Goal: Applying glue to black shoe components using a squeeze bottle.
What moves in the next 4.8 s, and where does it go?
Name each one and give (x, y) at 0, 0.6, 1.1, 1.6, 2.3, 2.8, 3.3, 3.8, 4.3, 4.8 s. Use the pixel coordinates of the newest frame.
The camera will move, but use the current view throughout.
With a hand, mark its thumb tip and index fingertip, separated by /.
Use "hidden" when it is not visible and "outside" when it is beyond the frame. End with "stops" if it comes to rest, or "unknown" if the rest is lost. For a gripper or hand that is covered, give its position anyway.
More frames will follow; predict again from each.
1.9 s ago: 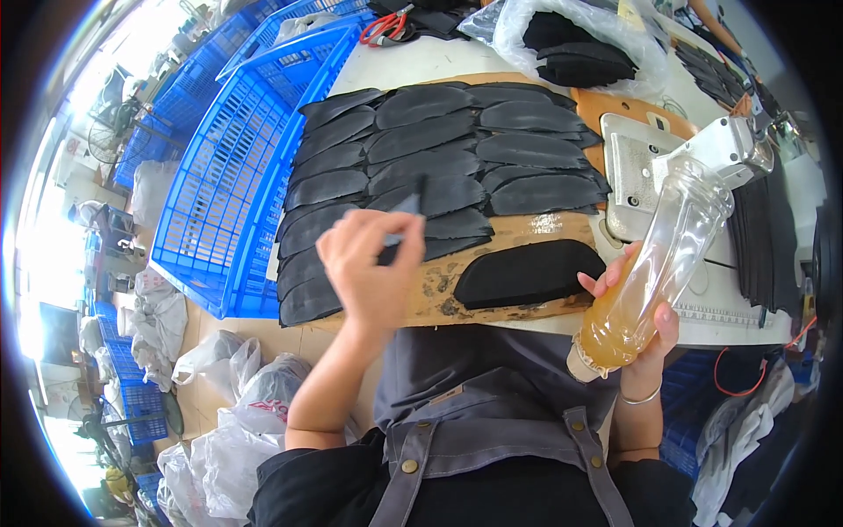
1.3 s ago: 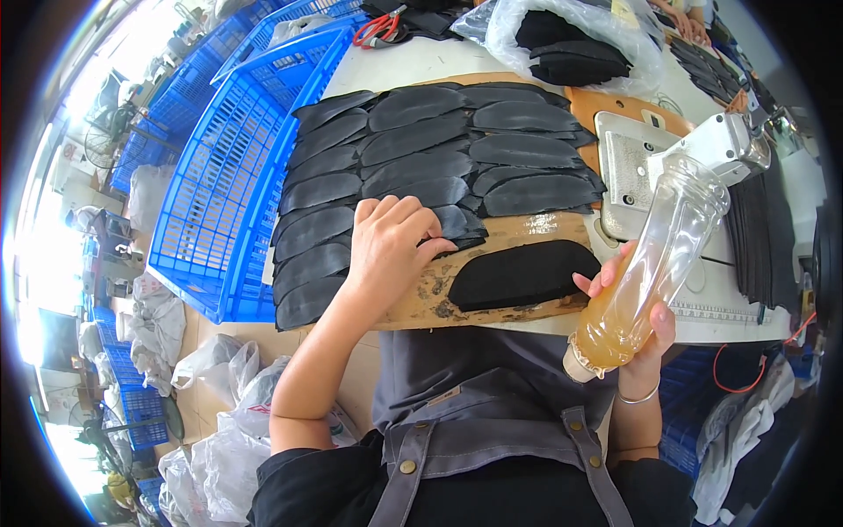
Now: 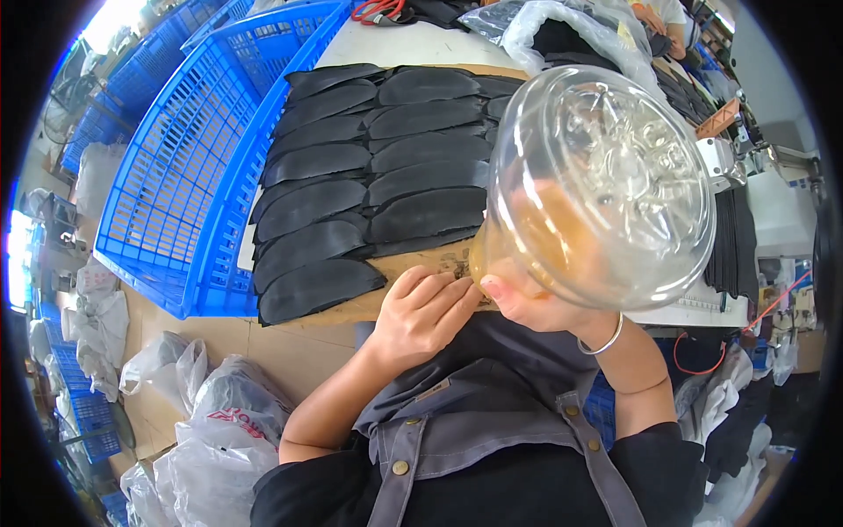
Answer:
clear squeeze bottle of amber glue: (586, 198) (630, 174) (717, 235) (678, 199) (670, 262) (669, 267) (662, 259) (661, 264) (658, 263) (682, 260)
black curved shoe piece: (515, 260) (515, 260) (515, 260) (515, 260) (515, 260) (520, 247) (420, 106) (513, 91) (520, 96) (524, 90)
left hand: (462, 309)/(476, 284) (468, 303)/(480, 282) (459, 296)/(475, 282) (459, 292)/(469, 285) (549, 283)/(559, 253) (547, 258)/(546, 243) (442, 91)/(434, 93) (515, 91)/(513, 89) (517, 105)/(510, 87) (480, 267)/(493, 248)
right hand: (485, 287)/(493, 238) (544, 238)/(583, 181) (615, 256)/(678, 202) (616, 238)/(655, 199) (683, 274)/(658, 239) (683, 303)/(638, 242) (676, 296)/(634, 239) (672, 300)/(630, 244) (670, 296)/(627, 244) (692, 293)/(655, 227)

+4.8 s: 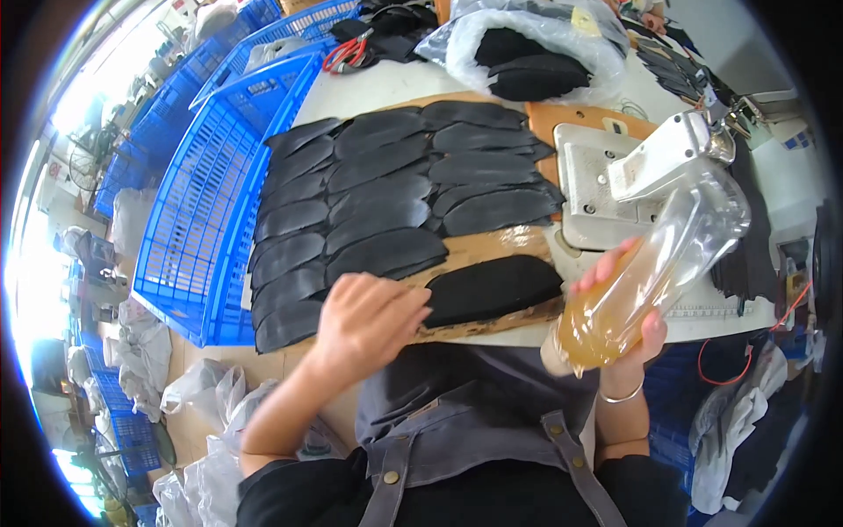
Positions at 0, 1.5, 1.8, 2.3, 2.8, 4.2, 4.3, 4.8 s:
clear squeeze bottle of amber glue: (645, 274) (608, 183) (662, 265) (644, 206) (650, 271) (626, 280) stops
left hand: (415, 305)/(418, 288) (423, 333)/(425, 319) (422, 327)/(422, 321) (424, 325)/(418, 323) (507, 328)/(503, 281) (503, 305)/(486, 271) (502, 305)/(486, 271) (497, 303)/(479, 266)
right hand: (655, 315)/(613, 238) (536, 244)/(592, 180) (562, 290)/(642, 210) (567, 265)/(617, 213) (666, 284)/(638, 243) (633, 321)/(588, 256) stops

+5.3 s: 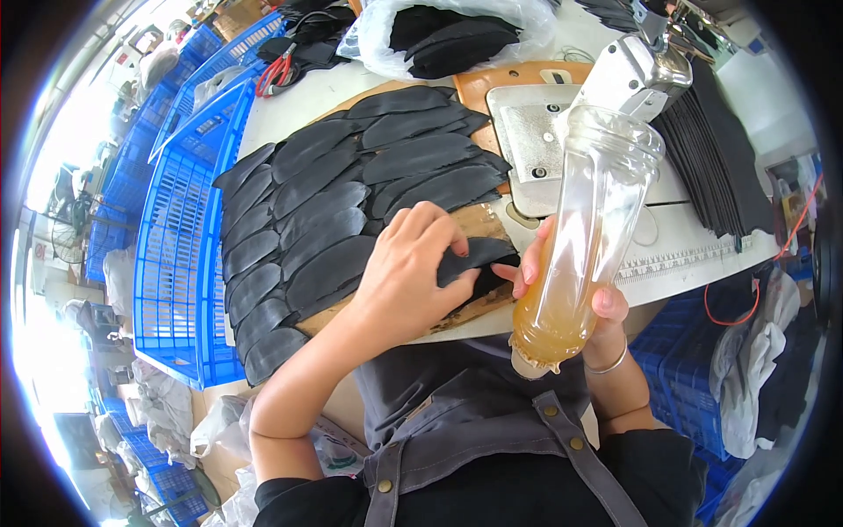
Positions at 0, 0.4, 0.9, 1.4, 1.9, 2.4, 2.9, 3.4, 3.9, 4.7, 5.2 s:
clear squeeze bottle of amber glue: (585, 244) (586, 239) (582, 248) (584, 245) (579, 241) (591, 245) (484, 225) (428, 252) (550, 139) (641, 171) (618, 226)
black curved shoe piece: (464, 258) (355, 218) (283, 112) (431, 119) (440, 120) (405, 134) stops
left hand: (461, 273)/(453, 251) (342, 196)/(336, 200) (276, 95)/(276, 105) (432, 135)/(422, 130) (438, 138)/(423, 122) (421, 293)/(410, 271) (388, 336)/(388, 313) (389, 345)/(388, 325) (389, 336)/(388, 321) (388, 331)/(376, 331) (487, 294)/(488, 219)
right hand: (598, 295)/(537, 224) (605, 288)/(540, 223) (602, 293)/(544, 237) (601, 289)/(543, 227) (601, 276)/(548, 222) (616, 277)/(568, 218) (416, 301)/(456, 173) (382, 327)/(338, 267) (503, 222)/(544, 146) (570, 215)/(600, 170) (637, 230)/(598, 200)

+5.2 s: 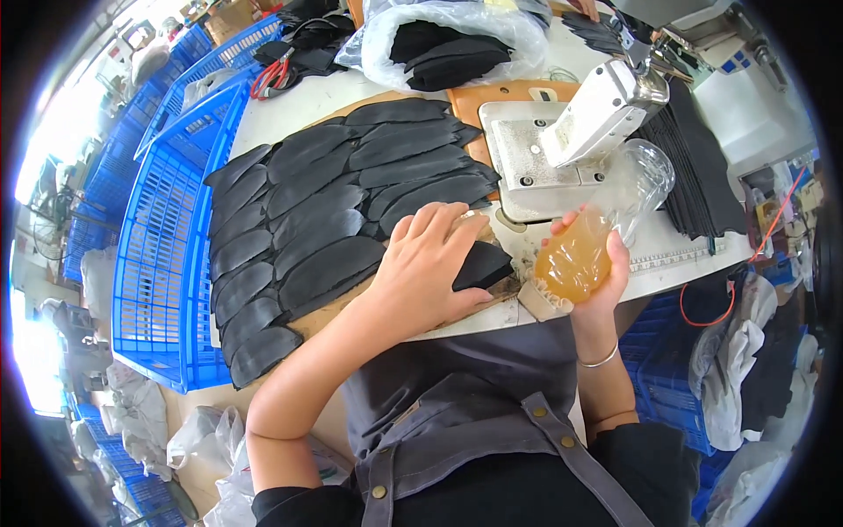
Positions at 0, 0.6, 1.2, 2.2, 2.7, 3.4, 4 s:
clear squeeze bottle of amber glue: (602, 231) (596, 244) (591, 245) (591, 248) (596, 247) (454, 208) (523, 150)
black curved shoe piece: (474, 265) (474, 265) (472, 262) (438, 157) (435, 164) (417, 165) (417, 165)
left hand: (480, 294)/(483, 222) (480, 290)/(483, 225) (485, 280)/(469, 242) (438, 152)/(422, 145) (434, 168)/(414, 151) (378, 338)/(375, 321) (378, 335)/(377, 322)
right hand: (620, 234)/(583, 207) (620, 264)/(571, 212) (615, 270)/(564, 215) (622, 280)/(555, 226) (626, 279)/(563, 226) (377, 329)/(383, 242) (473, 229)/(509, 158)

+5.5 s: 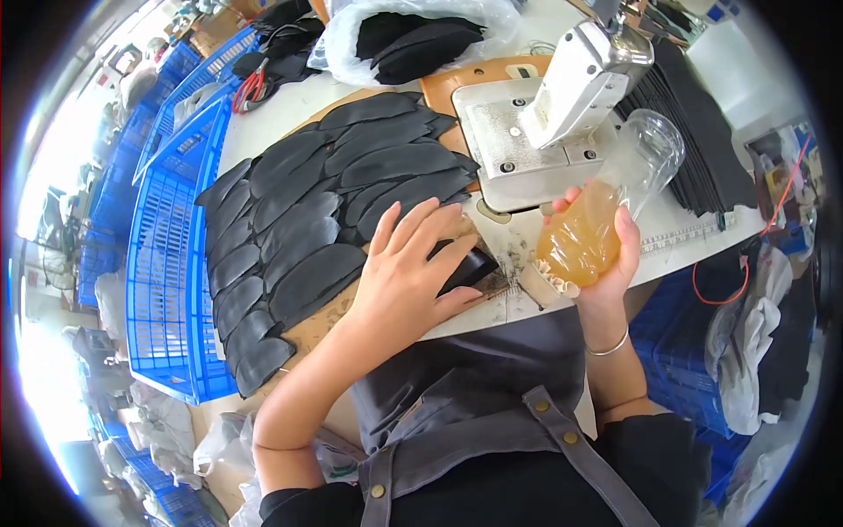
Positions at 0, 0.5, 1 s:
clear squeeze bottle of amber glue: (606, 208) (566, 231) (564, 230)
black curved shoe piece: (461, 263) (441, 263) (228, 201)
left hand: (470, 294)/(471, 240) (447, 266)/(428, 248) (204, 196)/(215, 171)
right hand: (628, 212)/(585, 185) (587, 285)/(519, 214) (581, 290)/(517, 220)

